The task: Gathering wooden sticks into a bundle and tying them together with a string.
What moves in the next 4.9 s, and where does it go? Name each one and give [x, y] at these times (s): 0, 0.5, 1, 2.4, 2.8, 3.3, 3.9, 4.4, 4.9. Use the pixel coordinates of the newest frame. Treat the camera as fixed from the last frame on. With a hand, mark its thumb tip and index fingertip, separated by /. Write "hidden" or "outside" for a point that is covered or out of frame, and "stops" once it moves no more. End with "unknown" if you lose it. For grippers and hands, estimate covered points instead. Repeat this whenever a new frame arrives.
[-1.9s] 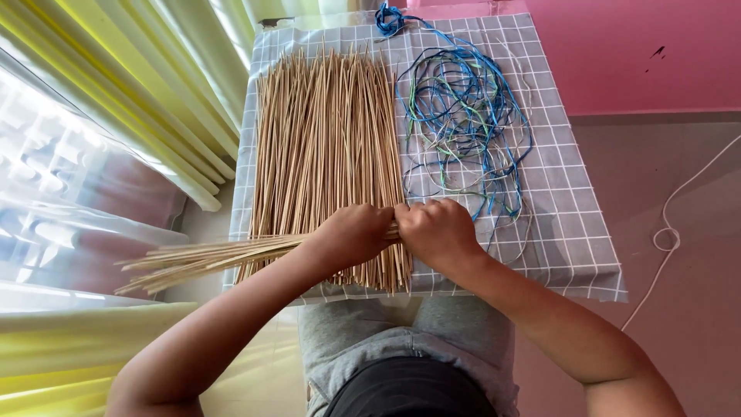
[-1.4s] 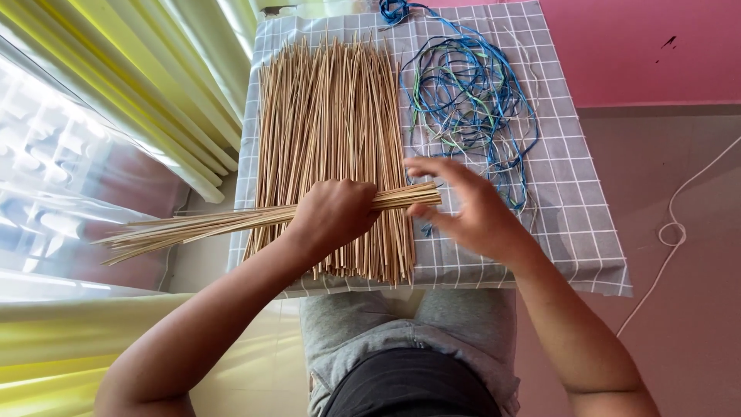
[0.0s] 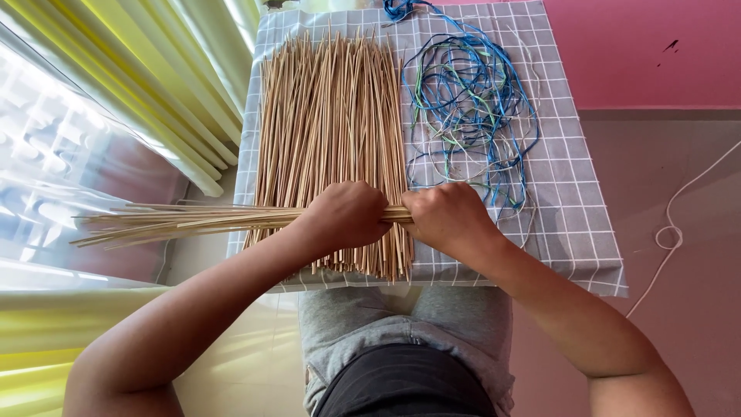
bundle of wooden sticks: [266, 218] [266, 209] [267, 227] [248, 238] [255, 243] [265, 245] [281, 236] [254, 240] [247, 243]
white string: [478, 124] [478, 124] [478, 124] [478, 124] [478, 124] [460, 119] [542, 92] [497, 144] [495, 138]
left hand: [374, 220]/[368, 224] [392, 215]/[393, 202] [385, 225]/[380, 226] [352, 228]/[346, 233] [363, 237]/[355, 248] [370, 243]/[363, 251] [386, 225]/[369, 230] [357, 229]/[357, 231] [347, 229]/[345, 229]
right hand: [410, 224]/[415, 209] [416, 222]/[423, 212] [414, 224]/[416, 210] [487, 126]/[484, 124] [432, 165]/[425, 152] [457, 129]/[444, 125] [555, 17]/[563, 9] [472, 242]/[471, 227] [444, 187]/[458, 193]

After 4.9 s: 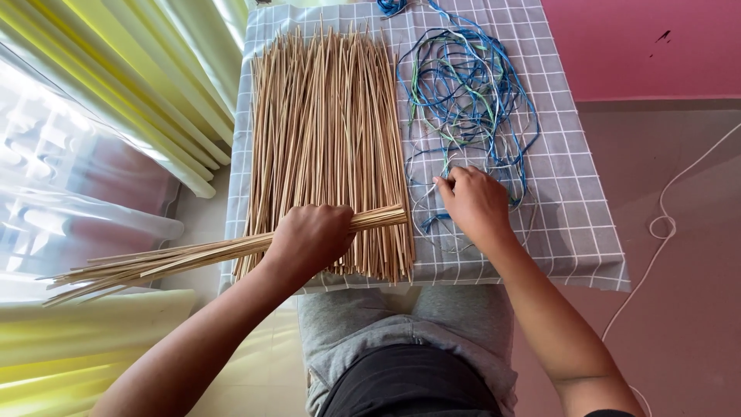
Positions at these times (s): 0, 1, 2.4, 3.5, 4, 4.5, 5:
bundle of wooden sticks: [241, 247] [298, 230] [216, 176] [306, 176] [324, 184] [318, 180] [288, 172]
white string: [489, 133] [428, 99] [445, 141] [447, 160] [455, 166] [453, 166] [423, 151]
left hand: [341, 229]/[340, 229] [387, 229]/[396, 220] [289, 163]/[295, 148] [376, 175]/[385, 147] [396, 193]/[409, 168] [388, 190]/[395, 165] [341, 175]/[351, 149]
right hand: [438, 184]/[453, 190] [419, 121]/[420, 128] [463, 139]/[460, 142] [447, 163]/[444, 162] [444, 174]/[440, 176] [438, 180]/[447, 183] [451, 152]/[443, 145]

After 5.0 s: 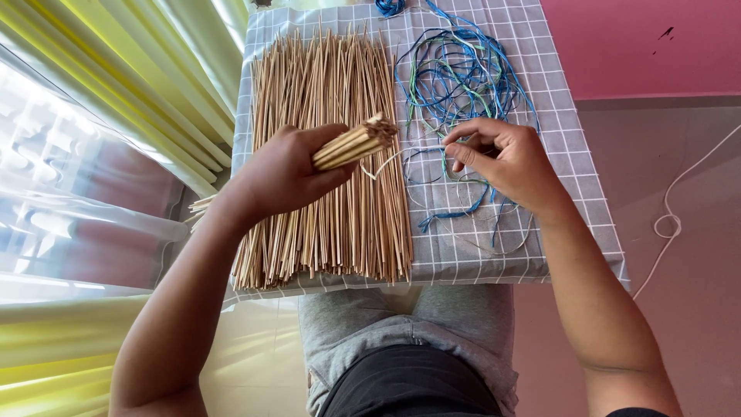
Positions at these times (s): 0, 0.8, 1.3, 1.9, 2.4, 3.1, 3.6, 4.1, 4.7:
bundle of wooden sticks: [289, 169] [294, 177] [330, 189] [276, 180] [224, 181] [166, 166] [230, 163] [244, 162] [257, 156]
white string: [423, 148] [436, 159] [446, 180] [515, 127] [483, 133] [373, 151] [381, 139] [395, 149] [404, 152]
left hand: [342, 172]/[352, 147] [369, 160]/[378, 124] [404, 183]/[406, 164] [353, 163]/[347, 160] [291, 157]/[290, 151] [207, 148]/[189, 168] [299, 146]/[284, 147] [308, 144]/[297, 140] [327, 140]/[318, 126]
right hand: [451, 149]/[443, 142] [451, 145]/[453, 144] [435, 170]/[436, 158] [606, 80]/[598, 84] [710, 87]/[713, 85] [695, 107]/[696, 108] [523, 255]/[514, 248] [429, 295]/[433, 310] [479, 299]/[485, 295]

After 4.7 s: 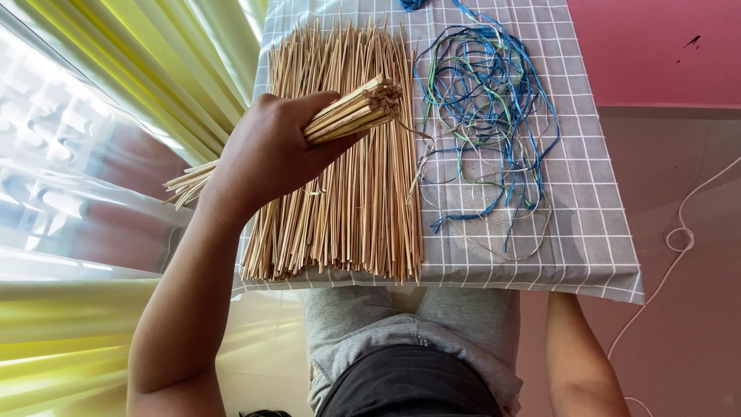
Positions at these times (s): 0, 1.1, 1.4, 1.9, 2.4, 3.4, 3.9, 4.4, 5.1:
bundle of wooden sticks: [278, 145] [340, 174] [304, 180] [325, 182] [315, 211] [300, 219] [290, 223] [267, 218] [297, 227]
white string: [428, 148] [460, 213] [502, 194] [446, 202] [443, 254] [426, 250] [427, 240] [419, 204] [442, 229]
left hand: [350, 132]/[341, 117] [414, 189]/[412, 168] [373, 189]/[380, 167] [396, 191]/[407, 166] [429, 197]/[418, 170] [429, 206]/[420, 181] [415, 195]/[426, 172] [395, 190]/[404, 177] [427, 245]/[423, 234]
right hand: [485, 300]/[491, 296] [451, 193]/[450, 179] [543, 138]/[530, 142] [424, 191]/[421, 178] [458, 152]/[455, 149] [444, 187]/[436, 195] [451, 182]/[439, 195] [426, 219]/[416, 208] [444, 200]/[439, 197]

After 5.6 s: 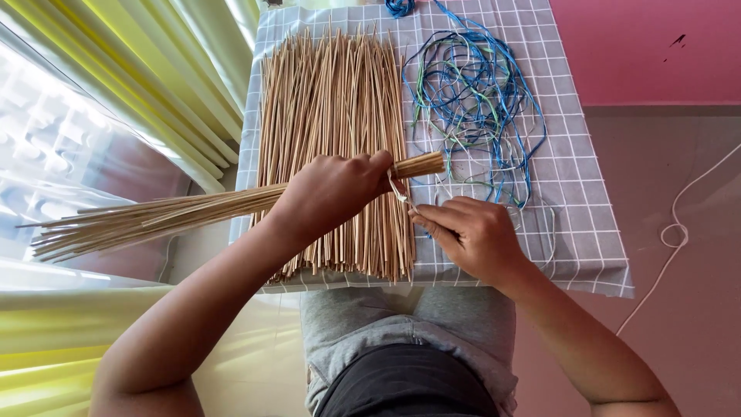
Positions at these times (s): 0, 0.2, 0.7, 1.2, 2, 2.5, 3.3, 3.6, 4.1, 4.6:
bundle of wooden sticks: [252, 202] [253, 213] [273, 225] [242, 212] [256, 223] [271, 212] [280, 213] stops
white string: [405, 199] [412, 217] [419, 222] [410, 207] [415, 218] [411, 185] [412, 169] [413, 165] stops
left hand: [387, 178]/[377, 174] [400, 208]/[389, 205] [410, 224]/[402, 215] [396, 207]/[386, 203] [406, 232]/[397, 216] [401, 196]/[389, 187] [411, 182]/[381, 166] [410, 174]/[382, 161] stops
right hand: [422, 216]/[416, 209] [432, 201]/[425, 197] [419, 205]/[414, 207] [425, 195]/[419, 192] [414, 193]/[411, 186] [406, 172]/[404, 169] [416, 172]/[413, 161] [418, 166]/[415, 170] stops

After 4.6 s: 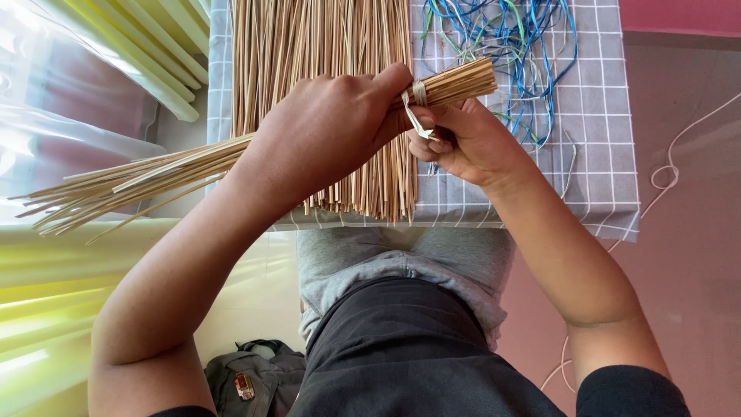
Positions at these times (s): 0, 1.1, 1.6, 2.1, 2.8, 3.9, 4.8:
bundle of wooden sticks: [261, 148] [247, 146] [234, 147] [223, 149] [243, 156] [246, 162] [247, 163]
white string: [418, 95] [402, 97] [400, 96] [405, 134] [431, 161] stops
left hand: [413, 109]/[384, 91] [402, 114]/[373, 102] [400, 115]/[374, 105] [395, 153]/[378, 140] [423, 179]/[404, 158] stops
right hand: [427, 105]/[416, 111] [422, 115]/[406, 118] [415, 121]/[413, 133] [430, 139]/[430, 135] [431, 147]/[435, 130] stops

